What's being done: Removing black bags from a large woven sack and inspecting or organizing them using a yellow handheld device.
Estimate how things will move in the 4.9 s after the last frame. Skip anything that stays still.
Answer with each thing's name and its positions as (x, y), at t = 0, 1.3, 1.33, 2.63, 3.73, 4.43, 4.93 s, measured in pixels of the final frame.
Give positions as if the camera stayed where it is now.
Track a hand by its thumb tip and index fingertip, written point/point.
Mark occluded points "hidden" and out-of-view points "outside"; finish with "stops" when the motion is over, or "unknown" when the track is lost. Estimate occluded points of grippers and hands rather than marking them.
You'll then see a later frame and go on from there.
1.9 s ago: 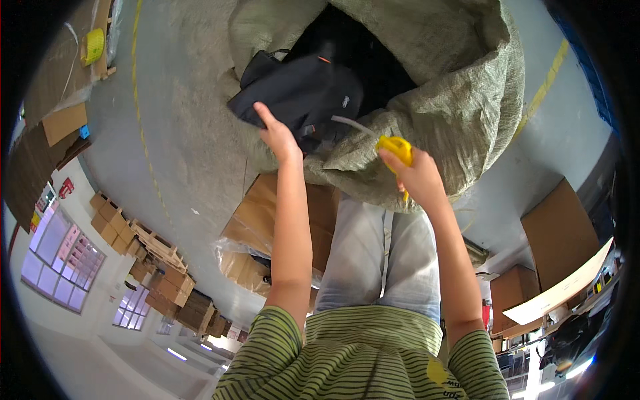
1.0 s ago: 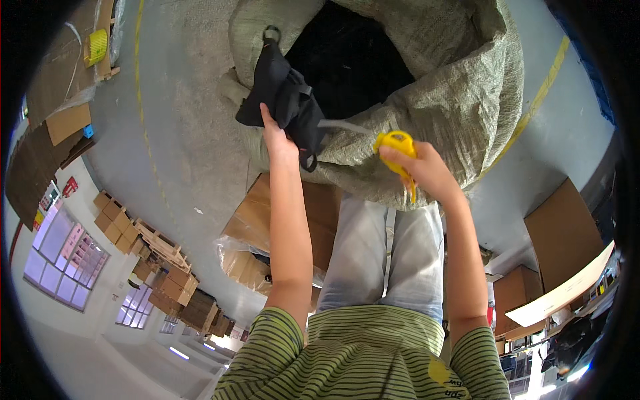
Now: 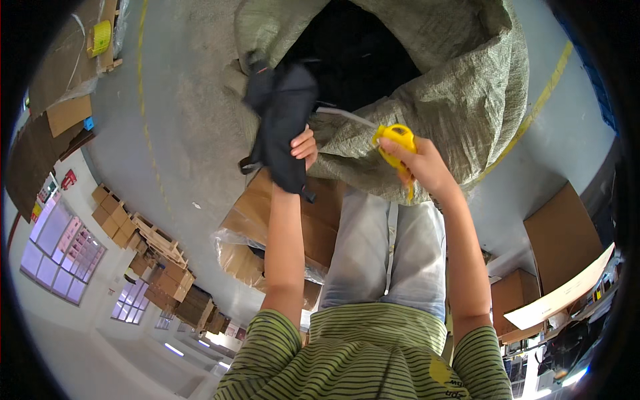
yellow air blow gun: (396, 140) (430, 153) (432, 154) (388, 146) (405, 172) (417, 164) (384, 153)
black fabric bag: hidden hidden hidden (301, 114) (279, 273) hidden hidden
black fabric bag: hidden hidden hidden hidden hidden (336, 73) (273, 73)
left hand: (283, 122)/(298, 127) (366, 51)/(354, 35) (366, 50)/(352, 35) (272, 115)/(288, 113) (269, 277)/(252, 277) (346, 94)/(315, 90) (243, 69)/(242, 74)
right hand: (383, 142)/(391, 159) (423, 150)/(415, 163) (423, 153)/(415, 165) (374, 154)/(391, 168) (395, 175)/(397, 191) (404, 164)/(403, 177) (379, 145)/(394, 160)

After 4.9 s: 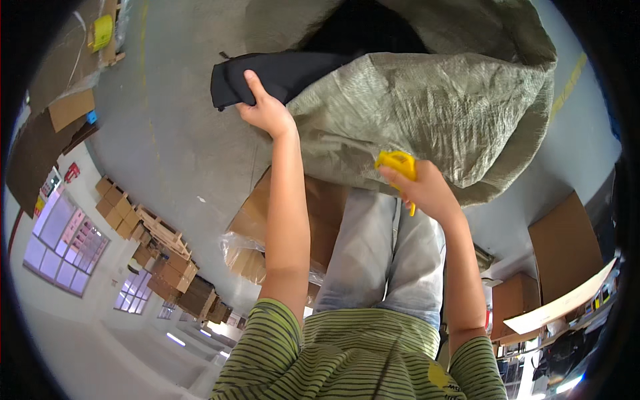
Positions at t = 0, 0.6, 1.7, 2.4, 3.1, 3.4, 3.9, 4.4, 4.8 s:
yellow air blow gun: (397, 165) (395, 155) (414, 173) (444, 161) (419, 158) (415, 68) (440, 112) (507, 126) (476, 184)
large green woven sack: (410, 90) (410, 90) (410, 90) (410, 90) (410, 90) (386, 94) (399, 111) (413, 103) (413, 103)
black fabric bag: (280, 76) (221, 87) (317, 149) (313, 164) hidden hidden hidden hidden hidden
black fabric bag: hidden hidden hidden hidden hidden hidden hidden (406, 86) (390, 88)
left hand: (247, 73)/(246, 77) (173, 106)/(173, 104) (287, 108)/(294, 103) (316, 146)/(324, 145) (299, 240)/(289, 231) (365, 98)/(344, 55) (447, 251)/(448, 237) (423, 98)/(389, 76) (392, 110)/(380, 102)
right hand: (392, 158)/(406, 172) (374, 165)/(380, 164) (399, 179)/(407, 186) (427, 166)/(431, 188) (406, 156)/(404, 174) (402, 54)/(392, 96) (434, 106)/(432, 121) (503, 121)/(496, 124) (474, 181)/(456, 180)

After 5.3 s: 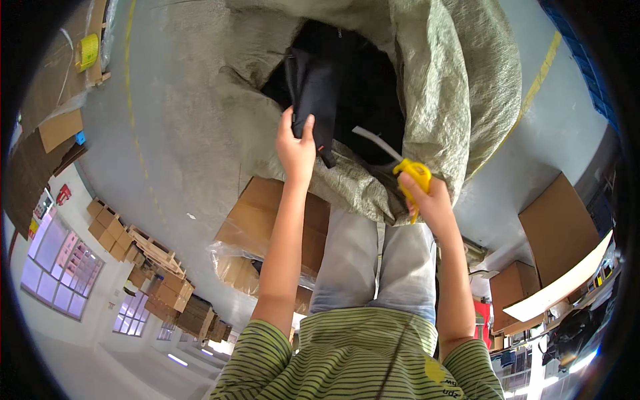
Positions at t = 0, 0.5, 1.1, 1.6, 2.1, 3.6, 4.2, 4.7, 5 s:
yellow air blow gun: (414, 176) (394, 174) (391, 175) (413, 160) (379, 180) (380, 181) (372, 171) (363, 176) (369, 172)
black fabric bag: (318, 85) (306, 94) (285, 110) (309, 142) (277, 133) hidden hidden hidden hidden
black fabric bag: hidden hidden hidden hidden hidden hidden hidden (252, 97) (284, 97)
left hand: (312, 114)/(295, 108) (288, 108)/(286, 109) (270, 112)/(281, 101) (274, 130)/(290, 118) (258, 143)/(270, 131) (289, 113)/(275, 119) (266, 105)/(267, 113) (268, 111)/(250, 109) (281, 127)/(282, 109)
right hand: (405, 174)/(408, 191) (385, 174)/(392, 188) (386, 171)/(390, 186) (405, 157)/(406, 176) (370, 183)/(379, 195) (367, 180)/(373, 205) (369, 165)/(353, 178) (354, 174)/(354, 187) (364, 164)/(372, 172)

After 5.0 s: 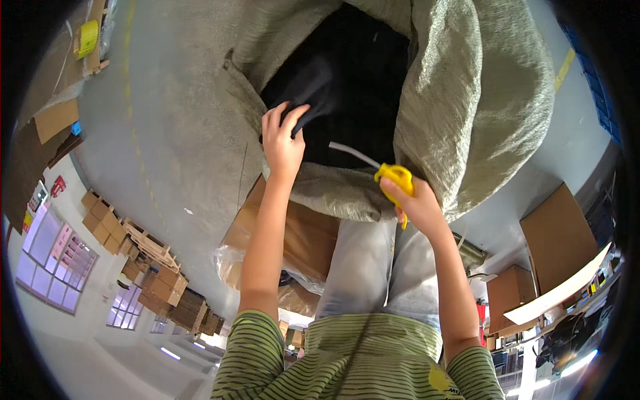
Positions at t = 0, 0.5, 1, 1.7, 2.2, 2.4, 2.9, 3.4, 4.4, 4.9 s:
yellow air blow gun: (395, 180) (400, 162) (385, 187) (404, 170) (374, 197) (381, 214) (387, 215) (395, 200) (407, 163) (404, 189)
black fabric bag: (305, 92) (296, 116) (296, 130) (281, 150) (297, 142) (262, 219) hidden hidden hidden hidden
black fabric bag: hidden hidden hidden hidden hidden hidden hidden hidden (313, 99) (259, 147)
left hand: (299, 124)/(303, 105) (254, 126)/(275, 131) (257, 147)/(277, 137) (260, 157)/(273, 152) (293, 179)/(282, 175) (269, 255)/(262, 238) (320, 194)/(321, 190) (330, 112)/(332, 87) (308, 120)/(292, 114) (265, 127)/(275, 113)
right hand: (392, 172)/(397, 179) (384, 171)/(397, 176) (378, 184)/(389, 188) (389, 175)/(399, 186) (365, 200)/(382, 205) (370, 220)/(381, 227) (376, 221)/(386, 233) (385, 201)/(381, 212) (391, 171)/(399, 184) (400, 181)/(404, 195)

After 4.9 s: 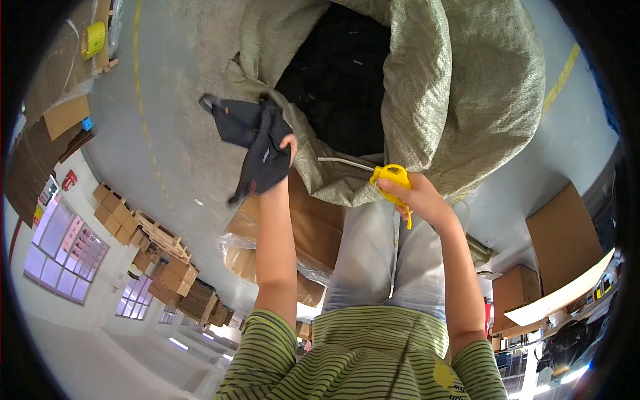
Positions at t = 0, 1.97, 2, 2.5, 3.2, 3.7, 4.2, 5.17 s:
yellow air blow gun: (391, 180) (405, 173) (406, 171) (385, 175) (379, 187) (405, 199) (409, 193) (402, 167)
black fabric bag: hidden (336, 126) (334, 125) (294, 126) (282, 163) (262, 298) hidden hidden
left hand: (261, 123)/(270, 109) (345, 145)/(330, 128) (343, 143)/(328, 126) (265, 128)/(266, 126) (291, 168)/(312, 169) (248, 288)/(252, 285) (345, 89)/(333, 94) (267, 96)/(259, 93)
right hand: (386, 171)/(392, 186) (394, 173)/(393, 187) (394, 171)/(394, 186) (371, 178)/(384, 195) (375, 184)/(386, 198) (395, 203)/(407, 217) (402, 194)/(404, 208) (400, 158)/(402, 170)

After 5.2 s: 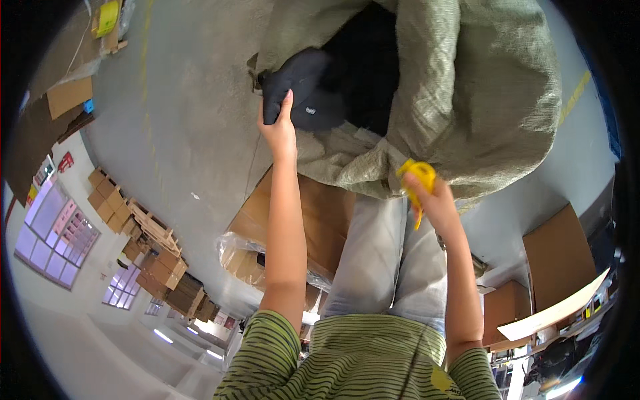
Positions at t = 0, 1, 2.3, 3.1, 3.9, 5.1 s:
yellow air blow gun: (418, 177) (425, 201) (430, 186) (400, 192) (407, 199) (429, 151)
black fabric bag: (303, 92) (254, 302) hidden hidden hidden hidden
black fabric bag: hidden hidden (343, 89) (295, 132) (264, 309) hidden
left hand: (287, 91)/(279, 87) (237, 285)/(243, 277) (336, 95)/(337, 93) (271, 131)/(285, 125) (251, 304)/(234, 301) (331, 68)/(330, 69)
right hand: (417, 168)/(416, 180) (416, 205)/(416, 217) (422, 185)/(417, 197) (395, 187)/(407, 191) (397, 203)/(406, 220) (420, 147)/(415, 165)

